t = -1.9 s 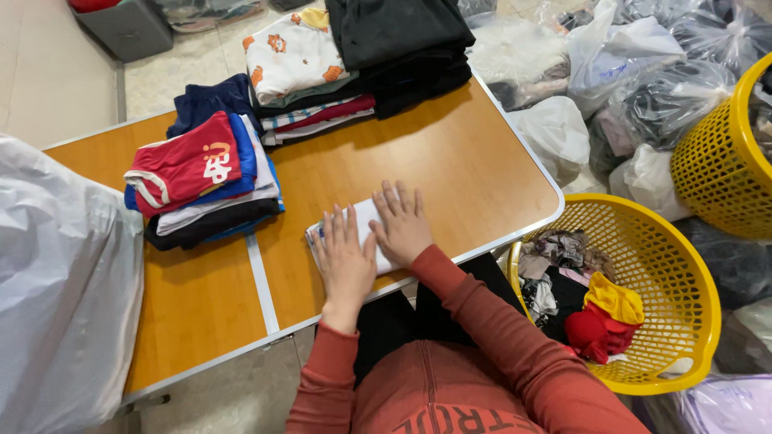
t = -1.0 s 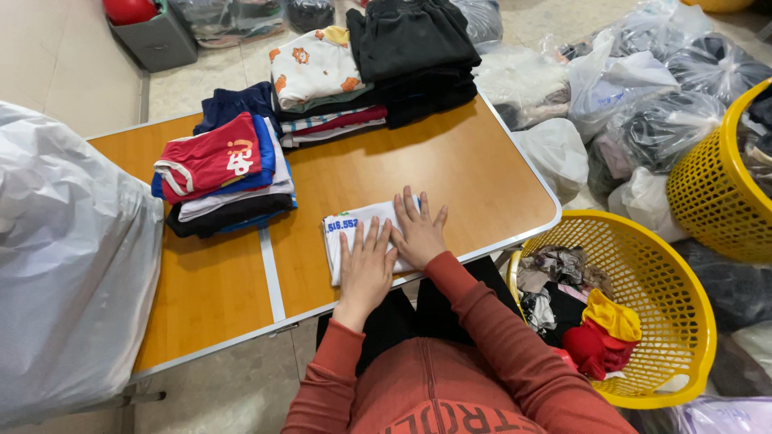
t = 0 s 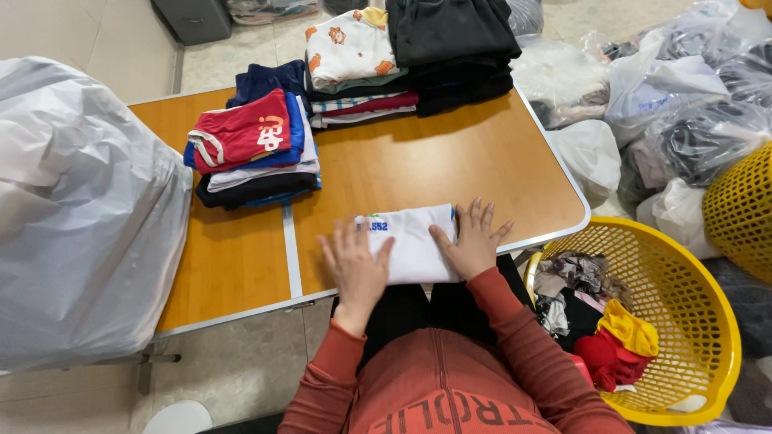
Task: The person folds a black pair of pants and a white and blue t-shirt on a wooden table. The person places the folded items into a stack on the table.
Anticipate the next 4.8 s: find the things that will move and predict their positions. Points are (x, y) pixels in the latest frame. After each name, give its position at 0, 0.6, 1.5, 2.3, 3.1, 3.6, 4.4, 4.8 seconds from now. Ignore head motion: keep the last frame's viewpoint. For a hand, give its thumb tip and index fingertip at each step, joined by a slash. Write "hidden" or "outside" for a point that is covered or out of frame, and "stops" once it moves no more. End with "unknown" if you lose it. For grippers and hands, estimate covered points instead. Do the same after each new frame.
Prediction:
white and blue t-shirt: (408, 245) (412, 242) (257, 139) (261, 139) (239, 134) stops
left hand: (394, 243)/(365, 220) (379, 243)/(367, 229) (202, 113)/(173, 91) (255, 127)/(222, 108) (398, 246)/(377, 216) (513, 276)/(523, 237) (552, 329)/(571, 302) (554, 329)/(573, 303)
right hand: (434, 230)/(459, 207) (437, 230)/(453, 212) (272, 98)/(274, 56) (279, 152)/(289, 99) (401, 248)/(414, 213) (535, 282)/(582, 260) (551, 337)/(569, 320) (572, 330)/(574, 320)

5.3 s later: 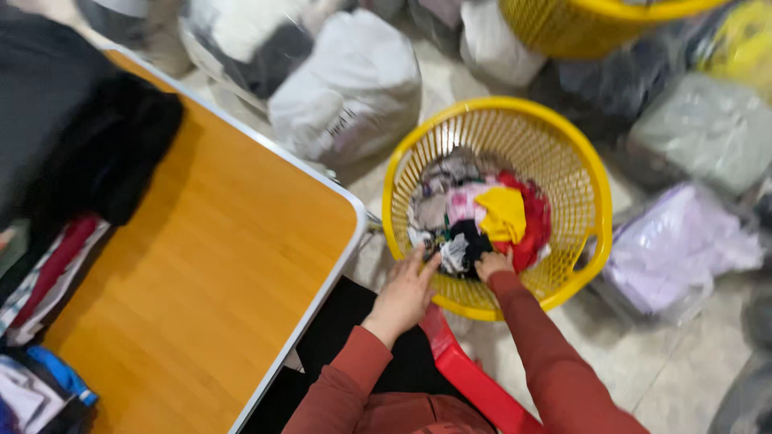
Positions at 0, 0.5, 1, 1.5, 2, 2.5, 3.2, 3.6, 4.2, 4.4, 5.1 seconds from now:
black pants: (472, 244) (515, 191) (131, 246) (157, 317) (156, 320) (122, 387) (212, 304) (217, 287) (202, 310) (206, 317) (185, 338)
left hand: (433, 291)/(438, 255) (412, 325)/(413, 286) outside (231, 357)/(188, 349) (215, 365)/(206, 359) outside (265, 361)/(247, 340) (265, 367)/(249, 346) (263, 368)/(246, 349) (241, 367)/(222, 349) (245, 409)/(244, 386)
right hand: (469, 257)/(477, 251) (570, 138)/(557, 122) (222, 354)/(222, 318) (275, 366)/(272, 351) (270, 363)/(267, 350) (277, 400)/(248, 374) (329, 284)/(329, 250) (287, 289)/(280, 279) (271, 304)/(269, 295) (296, 306)/(299, 296) (284, 350)/(283, 331)

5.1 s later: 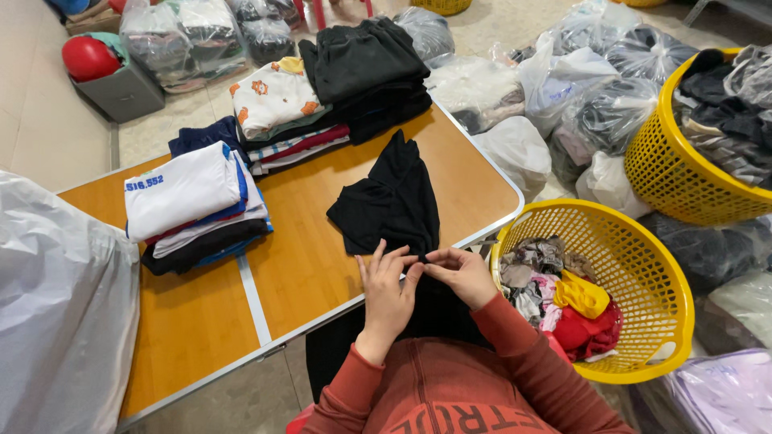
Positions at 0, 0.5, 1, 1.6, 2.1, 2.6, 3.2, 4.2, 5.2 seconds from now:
black pants: (392, 211) (396, 213) (408, 236) (398, 250) (409, 260) (399, 240) (415, 264) (450, 274) (426, 255)
left hand: (419, 265)/(414, 258) (401, 262)/(398, 265) (334, 256)/(337, 258) (333, 256)/(341, 262) (375, 256)/(363, 246) (397, 254)/(396, 257) (365, 247)/(361, 254) (381, 257)/(379, 255) (343, 251)/(341, 252)
right hand: (429, 267)/(429, 257) (429, 269)/(432, 258) (514, 220)/(520, 213) (450, 248)/(448, 243) (460, 239)/(447, 234) (425, 281)/(451, 210) (461, 249)/(449, 240) (513, 209)/(501, 201) (504, 227)/(509, 220)

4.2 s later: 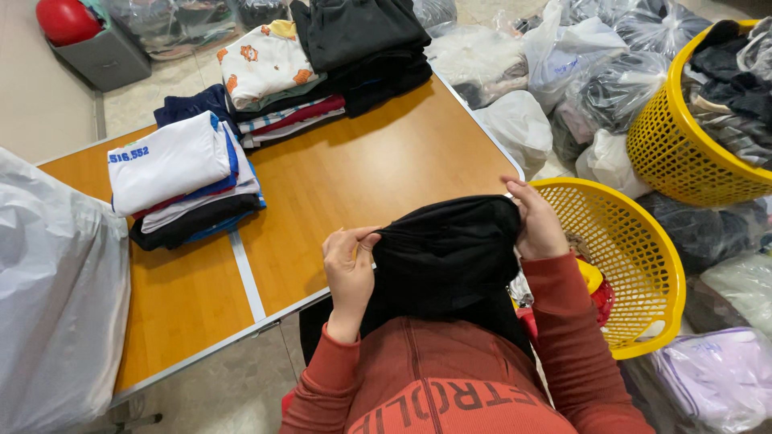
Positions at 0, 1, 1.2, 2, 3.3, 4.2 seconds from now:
black pants: (446, 251) (422, 231) (419, 247) (431, 251) (424, 254) (416, 251)
left hand: (377, 233)/(374, 230) (337, 226)/(335, 227) (372, 236)/(366, 227) (378, 238)/(368, 238) (395, 236)/(391, 234) (361, 229)/(360, 229)
right hand: (512, 185)/(501, 177) (503, 204)/(508, 197) (464, 223)/(469, 212) (482, 221)/(487, 218) (449, 236)/(459, 219) (454, 239)/(455, 235)

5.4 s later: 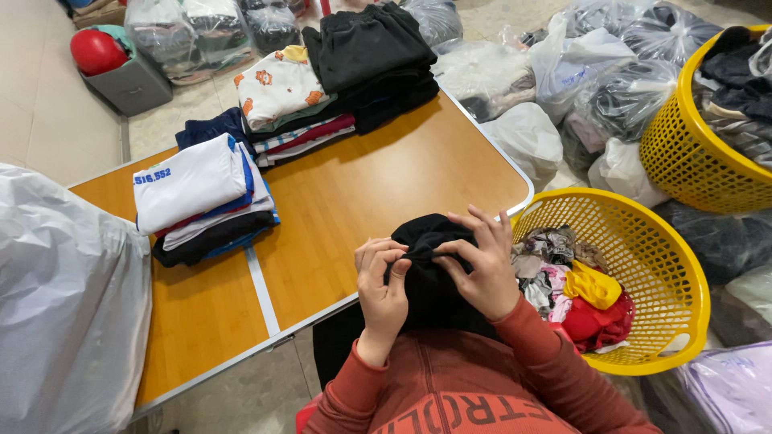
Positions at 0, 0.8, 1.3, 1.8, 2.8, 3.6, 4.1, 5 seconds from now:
black pants: (432, 268) (446, 269) (430, 272) (452, 273) (432, 264) (428, 262) (414, 275) (405, 166)
left hand: (410, 255)/(404, 257) (430, 264)/(424, 252) (407, 256)/(405, 254) (427, 267)/(413, 250) (401, 258)/(400, 255) (318, 253)/(319, 254) (318, 247)/(307, 240) (300, 217)/(304, 202)
right hand: (440, 260)/(442, 253) (468, 244)/(462, 246) (444, 268)/(449, 242) (481, 230)/(476, 226) (436, 291)/(441, 225) (475, 265)/(479, 244) (459, 280)/(464, 263) (500, 147)/(504, 146)

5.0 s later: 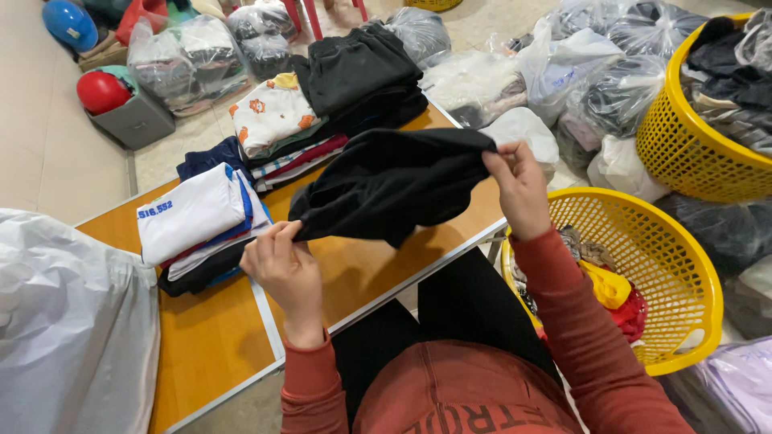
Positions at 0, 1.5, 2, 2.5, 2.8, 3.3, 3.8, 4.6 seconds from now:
black pants: (396, 183) (411, 248) (418, 248) (420, 249) stops
left hand: (297, 241)/(299, 226) (422, 264)/(402, 250) (419, 266)/(413, 247) (381, 255)/(382, 251) (413, 267)/(401, 260) (374, 255)/(368, 254) (374, 253)/(372, 252) (364, 254)/(364, 253)
right hand: (489, 157)/(493, 156) (456, 243)/(452, 241) (472, 238)/(470, 233) (481, 233)/(481, 232) (465, 241)/(471, 250) (466, 221)/(476, 221) (446, 252)/(453, 234) (443, 283)/(451, 271)

